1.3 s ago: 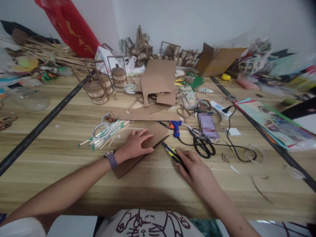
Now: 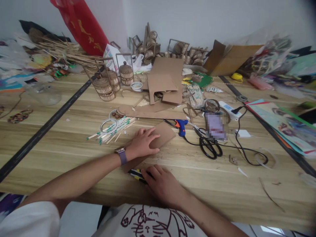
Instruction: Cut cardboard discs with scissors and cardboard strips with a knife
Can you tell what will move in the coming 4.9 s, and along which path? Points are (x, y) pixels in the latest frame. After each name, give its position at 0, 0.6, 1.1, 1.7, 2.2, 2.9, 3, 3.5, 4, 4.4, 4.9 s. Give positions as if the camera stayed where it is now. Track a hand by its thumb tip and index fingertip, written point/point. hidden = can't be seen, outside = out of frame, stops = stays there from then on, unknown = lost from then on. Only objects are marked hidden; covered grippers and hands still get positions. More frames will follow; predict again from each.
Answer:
yellow and black utility knife: (141, 176) (141, 176) (141, 180) (146, 185) (169, 187) stops
rectangular cardboard sheet: (157, 140) (157, 140) (157, 140) (157, 140) (151, 132) (151, 130) (153, 130) (153, 138) (144, 132) stops
narrow cardboard strip: hidden hidden hidden hidden (147, 156) (152, 155) (156, 153) (167, 131) (165, 136) (161, 138) (156, 133)
left hand: (158, 151)/(159, 136) (158, 152)/(159, 137) (158, 152)/(160, 137) (158, 150)/(159, 135) (152, 149)/(150, 143) (148, 146)/(149, 128) (148, 146)/(150, 128) (142, 147)/(152, 133) (169, 137)/(165, 142) (163, 132)/(160, 139) (162, 135)/(159, 141)
right hand: (146, 183)/(141, 172) (148, 182)/(142, 172) (146, 189)/(141, 174) (154, 193)/(147, 180) (165, 162)/(161, 156) (176, 157)/(174, 158) (181, 158)/(177, 159) (181, 151)/(177, 156) (172, 144)/(165, 153) (167, 145)/(164, 153) (163, 144)/(162, 155)

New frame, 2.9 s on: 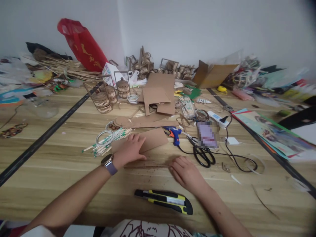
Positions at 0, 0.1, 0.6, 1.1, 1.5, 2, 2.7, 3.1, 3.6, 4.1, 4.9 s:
rectangular cardboard sheet: (147, 141) (149, 140) (149, 149) (140, 142) stops
narrow cardboard strip: (148, 167) (152, 164) (162, 141) (160, 146) (156, 148) (151, 144) (168, 133) (167, 134) (164, 135) (151, 135) (145, 131)
left hand: (145, 157)/(145, 139) (144, 157)/(146, 138) (138, 158)/(148, 144) (163, 147)/(160, 152) (158, 143)/(155, 149) (157, 145)/(154, 151) (166, 162)/(163, 163) (166, 161)/(163, 166) (165, 159)/(160, 161) (162, 155)/(161, 154) (159, 150)/(157, 148)
right hand: (172, 167)/(170, 168) (176, 168)/(173, 169) (174, 161)/(172, 166) (166, 153)/(160, 163) (161, 155)/(159, 163) (158, 154)/(158, 165) (166, 149)/(164, 158) (166, 150)/(162, 158) (163, 151)/(161, 158) (160, 153)/(158, 152) (159, 157)/(157, 157)

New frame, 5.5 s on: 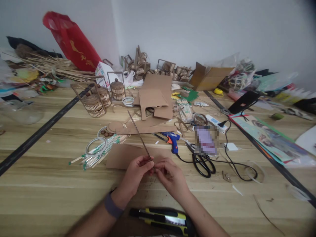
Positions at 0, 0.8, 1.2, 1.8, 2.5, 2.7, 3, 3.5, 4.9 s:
narrow cardboard strip: (141, 138) (143, 141) (148, 142) (150, 144) (158, 144) (158, 145) (158, 146) (157, 147) (150, 149)
left hand: (157, 163)/(154, 160) (157, 163)/(155, 160) (159, 163)/(158, 162) (157, 170)/(157, 177) (154, 172)/(157, 177) (154, 172)/(156, 179) (155, 172)/(158, 178) (156, 171)/(158, 174) (153, 171)/(157, 178)
right hand: (157, 169)/(154, 171) (159, 169)/(156, 172) (160, 169)/(157, 173) (161, 170)/(159, 171) (161, 171)/(158, 174) (162, 172)/(159, 175) (162, 172)/(160, 175) (162, 170)/(159, 172) (161, 170)/(159, 172)

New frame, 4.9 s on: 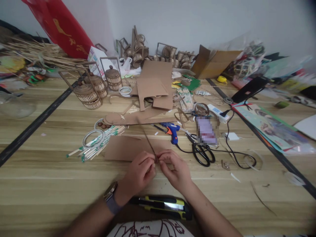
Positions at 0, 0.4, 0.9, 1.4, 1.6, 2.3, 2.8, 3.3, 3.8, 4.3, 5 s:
narrow cardboard strip: (149, 141) (148, 139) (157, 137) (159, 139) (156, 140) (153, 141) (149, 139) (161, 141) (165, 140) (164, 140) (157, 144)
left hand: (152, 162)/(156, 169) (158, 164)/(156, 166) (153, 162)/(158, 166) (155, 162)/(155, 170) (159, 162)/(155, 168) (157, 165)/(158, 173) (154, 162)/(150, 170) (151, 162)/(149, 171) (154, 162)/(154, 172) (157, 160)/(159, 169) (160, 161)/(160, 169)

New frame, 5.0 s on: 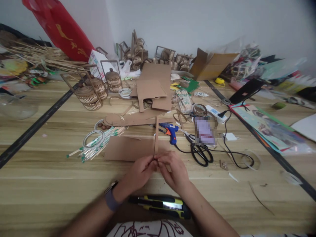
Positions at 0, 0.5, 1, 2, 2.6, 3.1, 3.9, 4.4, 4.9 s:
right hand: (161, 161)/(157, 164) (159, 158)/(157, 160) (165, 156)/(165, 158) (162, 159)/(158, 160) (162, 157)/(159, 159) (157, 161)/(154, 162) (162, 157)/(158, 161) (158, 160)/(154, 160) (162, 159)/(158, 159)

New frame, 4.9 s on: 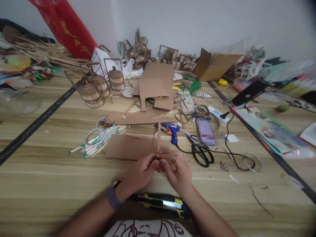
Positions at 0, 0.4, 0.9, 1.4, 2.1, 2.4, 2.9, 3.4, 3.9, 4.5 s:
narrow cardboard strip: (159, 148) (158, 144) (161, 145) (162, 143) (159, 146) (157, 153) (158, 146) (158, 155) (156, 149) (157, 152)
left hand: (160, 159)/(162, 166) (157, 157)/(159, 163) (159, 159)/(159, 167) (158, 159)/(159, 165) (158, 158)/(158, 167) (161, 164)/(161, 174) (159, 159)/(161, 165) (160, 164)/(160, 175) (157, 157)/(157, 166) (157, 162)/(157, 173)
right hand: (163, 158)/(159, 158) (160, 160)/(155, 160) (166, 155)/(163, 154) (161, 160)/(157, 159) (160, 160)/(157, 160) (168, 154)/(165, 157) (160, 160)/(157, 159) (168, 153)/(164, 156) (158, 164)/(153, 162) (165, 153)/(166, 159)

